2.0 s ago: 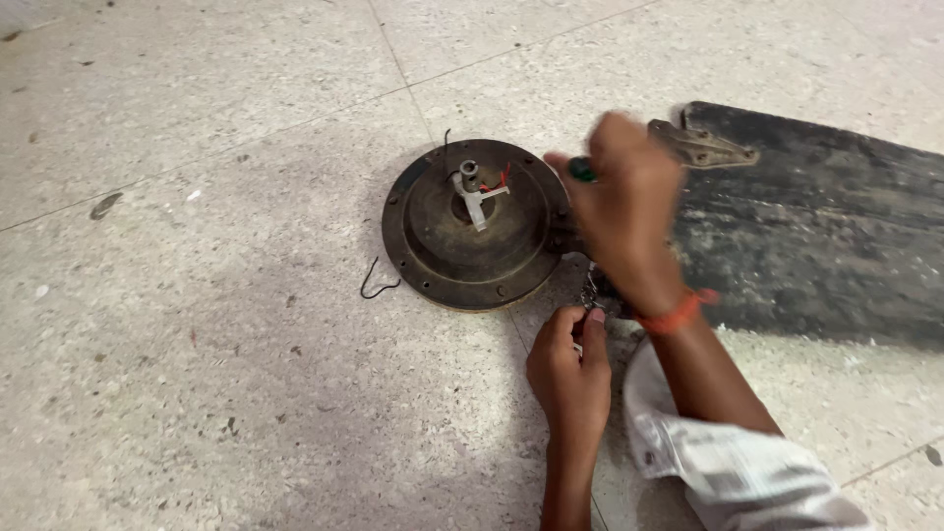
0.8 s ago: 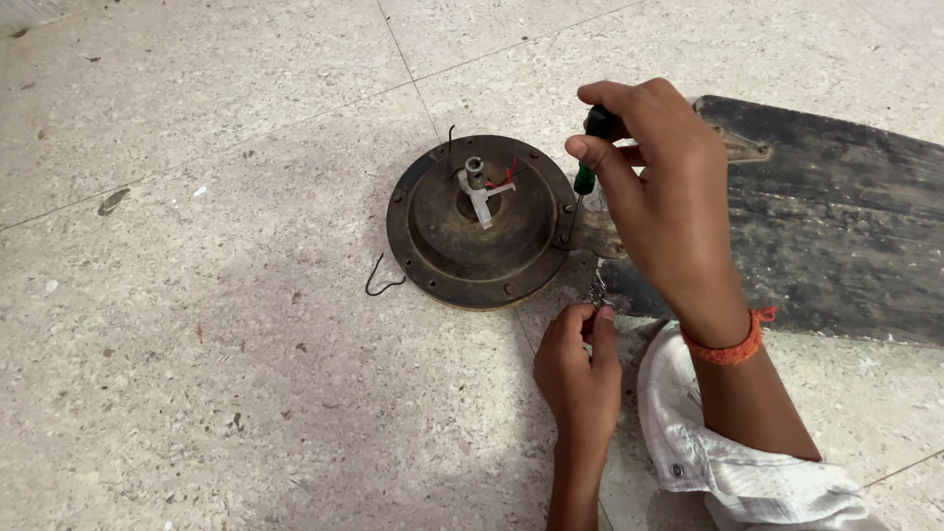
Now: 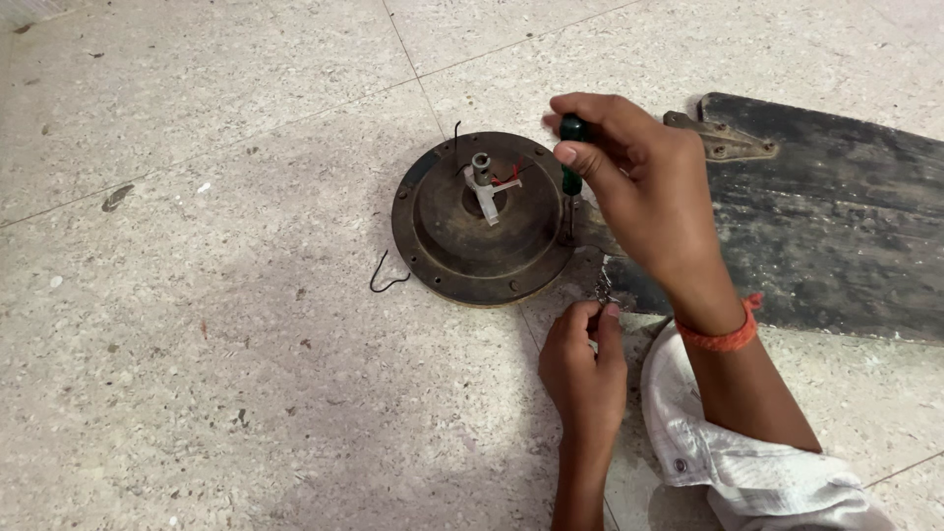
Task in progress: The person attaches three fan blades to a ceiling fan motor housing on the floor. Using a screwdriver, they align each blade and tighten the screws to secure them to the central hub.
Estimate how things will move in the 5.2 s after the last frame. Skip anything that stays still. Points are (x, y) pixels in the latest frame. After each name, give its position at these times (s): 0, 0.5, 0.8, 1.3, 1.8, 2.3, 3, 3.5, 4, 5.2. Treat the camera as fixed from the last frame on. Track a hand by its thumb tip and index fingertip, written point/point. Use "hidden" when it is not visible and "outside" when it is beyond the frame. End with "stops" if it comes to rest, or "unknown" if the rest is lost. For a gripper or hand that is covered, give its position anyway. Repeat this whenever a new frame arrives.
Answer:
green-handled screwdriver: (572, 178) (592, 165) (579, 176) (578, 178) (559, 172) (595, 174) (587, 174) (592, 175) (589, 176) (597, 178)
black fan blade with chipped corner: (807, 260) (801, 257) (803, 257) (811, 261) (817, 258) (830, 262) (825, 259) (820, 255) stops
right hand: (558, 147)/(556, 102) (569, 118)/(625, 112) (546, 145)/(574, 93) (568, 145)/(575, 113) (557, 184)/(525, 119) (572, 168)/(595, 126) (574, 163)/(571, 112) (582, 161)/(577, 110) (580, 161)/(568, 119) (605, 154)/(580, 137)

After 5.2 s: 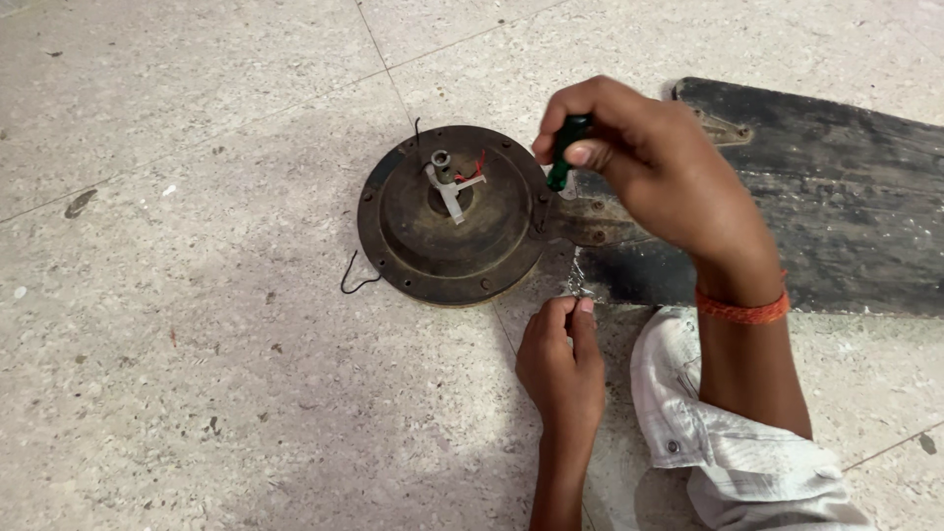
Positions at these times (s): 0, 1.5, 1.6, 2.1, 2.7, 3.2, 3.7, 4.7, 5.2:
green-handled screwdriver: (559, 174) (529, 177) (532, 176) (534, 175) (536, 176) (530, 168) (528, 170) (566, 122) (646, 319)
black fan blade with chipped corner: (789, 242) (779, 234) (778, 236) (777, 242) (778, 242) (776, 231) (779, 215) stops
left hand: (588, 304)/(586, 313) (588, 299)/(583, 308) (588, 300)/(583, 309) (587, 301)/(581, 312) (584, 300)/(578, 310) (593, 300)/(587, 305) (608, 310)/(592, 298) (477, 316)/(420, 304) (433, 338)/(401, 327)
right hand: (567, 149)/(538, 132) (527, 158)/(497, 106) (528, 160)/(505, 120) (529, 148)/(510, 114) (535, 140)/(520, 109) (506, 136)/(531, 82) (504, 152)/(510, 102) (553, 131)/(545, 103) (539, 334)/(542, 321)

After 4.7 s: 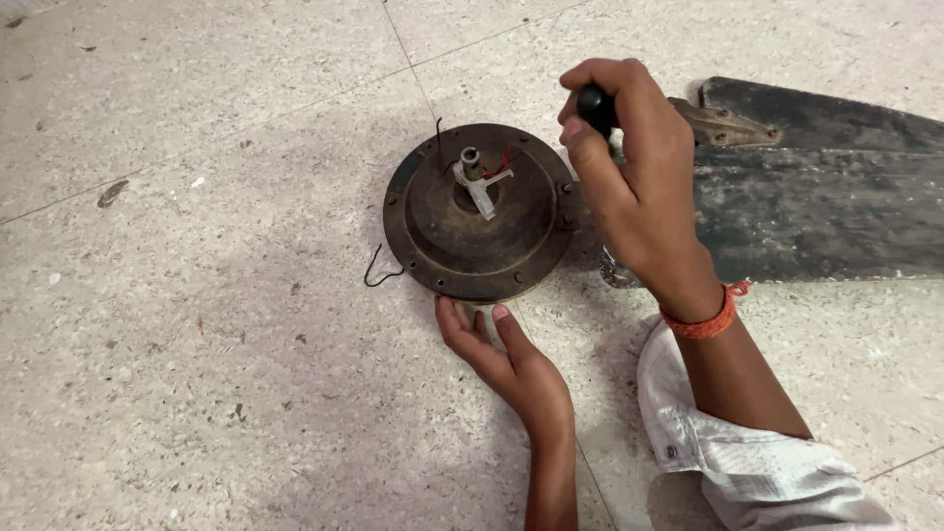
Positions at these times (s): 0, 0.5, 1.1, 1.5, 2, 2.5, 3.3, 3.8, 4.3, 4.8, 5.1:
green-handled screwdriver: (597, 118) (696, 315) stops
round fan motor housing: (478, 212) (489, 217) (485, 219) (486, 220) (482, 221) (487, 227) (484, 231) (485, 233) (488, 233) (502, 239) (506, 229)
black fan blade with chipped corner: (799, 214) (799, 214) (834, 217) (836, 221) (821, 161) (798, 108) (754, 82) (608, 29) (591, 23) (513, 30) (402, 45)
left hand: (497, 310)/(442, 297) (454, 330)/(421, 319) (476, 311)/(433, 300) (466, 316)/(444, 293) (478, 313)/(473, 312) (545, 305)/(543, 296) (491, 316)/(433, 306) (543, 313)/(495, 314) (496, 306)/(430, 304) (584, 321)/(520, 302) (591, 317)/(537, 300)
right hand: (583, 128)/(575, 100) (558, 331)/(561, 318) (536, 324)/(533, 297) (533, 324)/(531, 306) (529, 330)/(533, 316) (551, 313)/(554, 307) (546, 307)/(561, 303) (569, 272)/(582, 269) (583, 271)/(588, 254) (592, 265)/(597, 219) (591, 259)/(597, 248)

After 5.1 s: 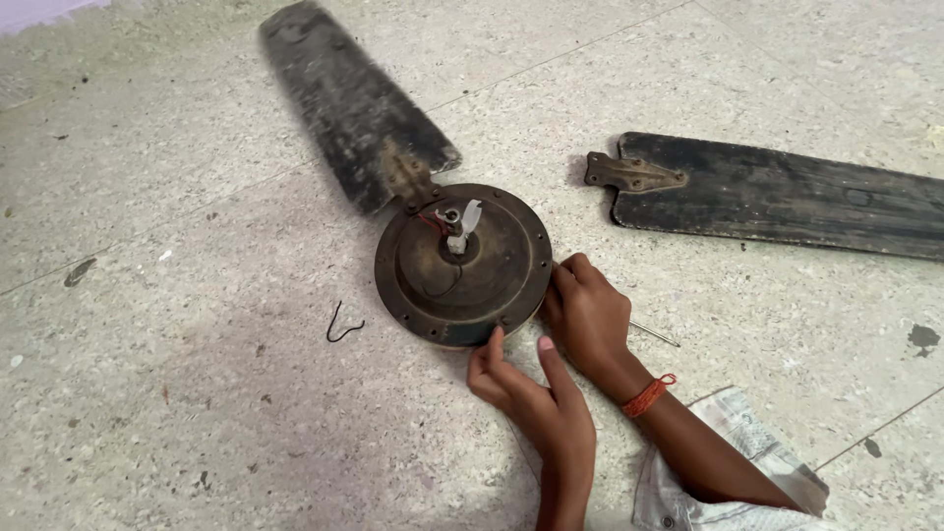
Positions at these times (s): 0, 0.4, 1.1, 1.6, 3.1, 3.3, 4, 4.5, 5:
black fan blade with chipped corner: (354, 108) (321, 123) stops
black fan blade with metal bracket: (788, 193) (788, 193) (790, 189) (784, 188) (759, 221) (756, 217) (760, 212) (758, 210) (752, 208)
left hand: (548, 342)/(498, 330) (561, 338)/(522, 322) stops
right hand: (547, 288)/(552, 278) (544, 289)/(556, 286) (688, 232)/(682, 204) (675, 220)/(672, 220) (655, 278)/(655, 287) (641, 278)/(644, 283) (649, 279)/(642, 274) (645, 273)/(643, 278) (645, 271)/(646, 282)

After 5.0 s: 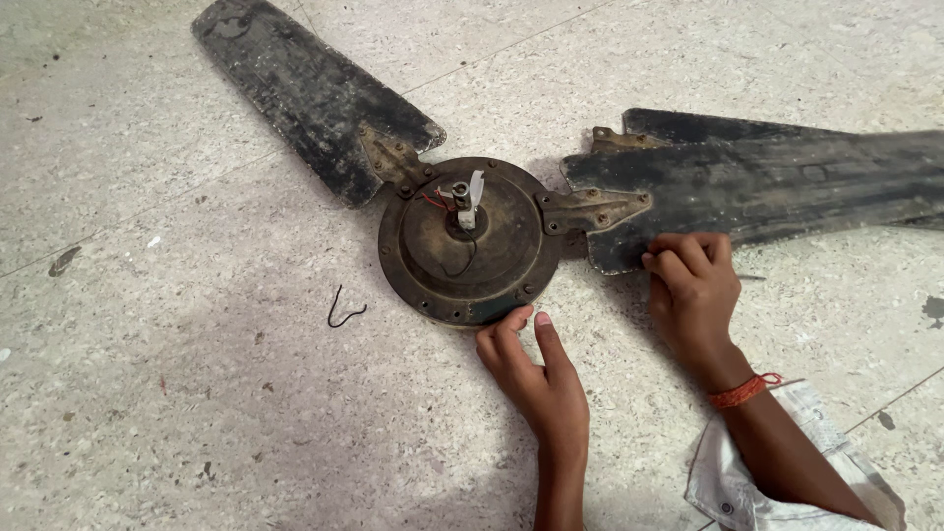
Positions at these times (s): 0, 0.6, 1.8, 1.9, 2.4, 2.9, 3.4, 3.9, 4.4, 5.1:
black fan blade with metal bracket: (769, 187) (765, 182) (758, 171) (758, 171) (756, 170) (754, 171) (744, 176) stops
small screw: hidden hidden hidden hidden hidden hidden hidden hidden (582, 203) (553, 221)
right hand: (651, 255)/(653, 266) (655, 255)/(654, 261) (659, 254)/(654, 254) (659, 254)/(653, 253) (656, 250)/(655, 253) (657, 257)/(653, 250) (552, 314)/(552, 285) (556, 316)/(565, 305) (590, 205)/(596, 188) (562, 226)/(557, 217)

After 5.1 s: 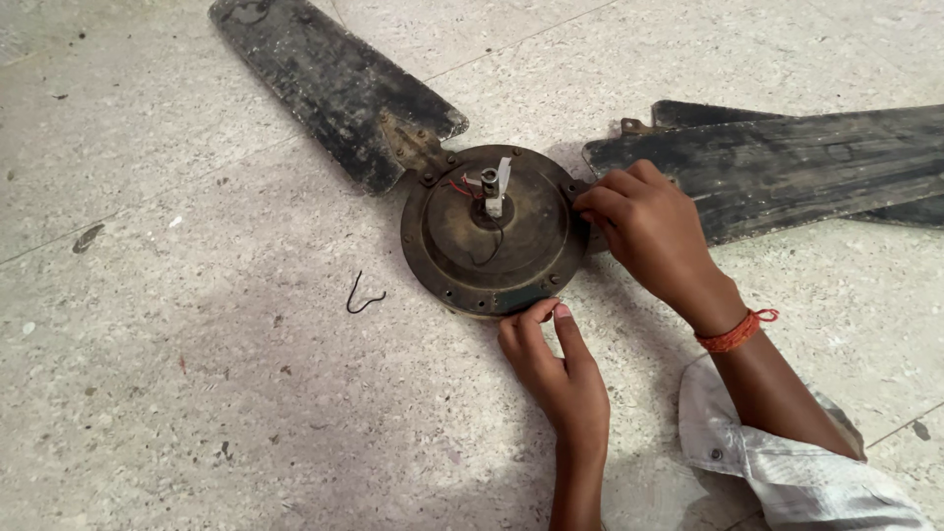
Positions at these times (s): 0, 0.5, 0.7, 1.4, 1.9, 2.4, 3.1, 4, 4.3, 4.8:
right hand: (587, 216)/(583, 206) (587, 216)/(579, 208) (586, 215)/(578, 205) (573, 224)/(587, 210) (581, 214)/(584, 207) (575, 223)/(589, 205) (586, 210)/(592, 208) (658, 166)/(663, 155) (633, 162)/(638, 164) (617, 212)/(615, 197)

